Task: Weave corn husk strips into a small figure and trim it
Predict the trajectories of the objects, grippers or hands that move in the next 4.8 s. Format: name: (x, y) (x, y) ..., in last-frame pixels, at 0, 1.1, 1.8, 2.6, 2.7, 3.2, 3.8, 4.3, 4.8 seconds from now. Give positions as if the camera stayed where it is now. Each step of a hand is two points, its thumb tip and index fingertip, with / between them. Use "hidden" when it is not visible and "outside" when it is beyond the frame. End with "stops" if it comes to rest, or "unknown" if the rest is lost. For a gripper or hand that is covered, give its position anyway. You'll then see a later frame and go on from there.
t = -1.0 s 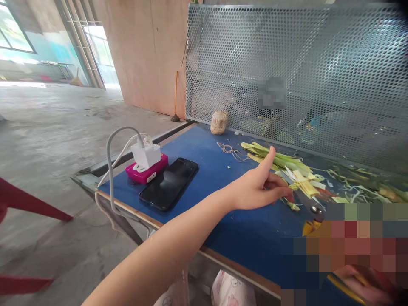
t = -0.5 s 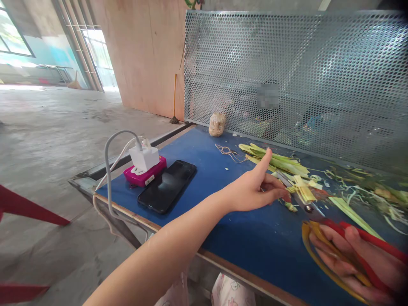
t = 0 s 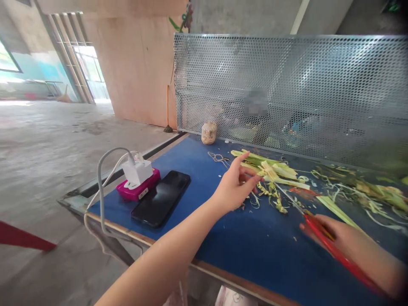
red and yellow handled scissors: (320, 229) (310, 231) (310, 231) (310, 231) (310, 231) (310, 231) (310, 231) (311, 231) (325, 228)
small woven corn husk figure: (267, 173) (239, 150) (255, 162) (266, 176) (265, 178) (263, 181) (252, 168) (245, 175) (239, 178)
short pale corn husk strip: (291, 182) (291, 182) (292, 179) (315, 178) stops
left hand: (261, 179)/(250, 154) (240, 157)/(228, 145) (254, 170)/(244, 156) (260, 179)/(249, 150) (261, 179)/(250, 151) (265, 185)/(256, 158) (250, 170)/(244, 156) (241, 179)/(251, 166) (241, 181)/(238, 162)
right hand: (300, 225)/(308, 233) (226, 192)/(217, 191) (310, 169)/(304, 166) (272, 181)/(265, 187) (271, 183)/(263, 187) (268, 186)/(261, 190) (259, 196)/(259, 200) (288, 223)/(285, 211) (299, 212)/(297, 208)

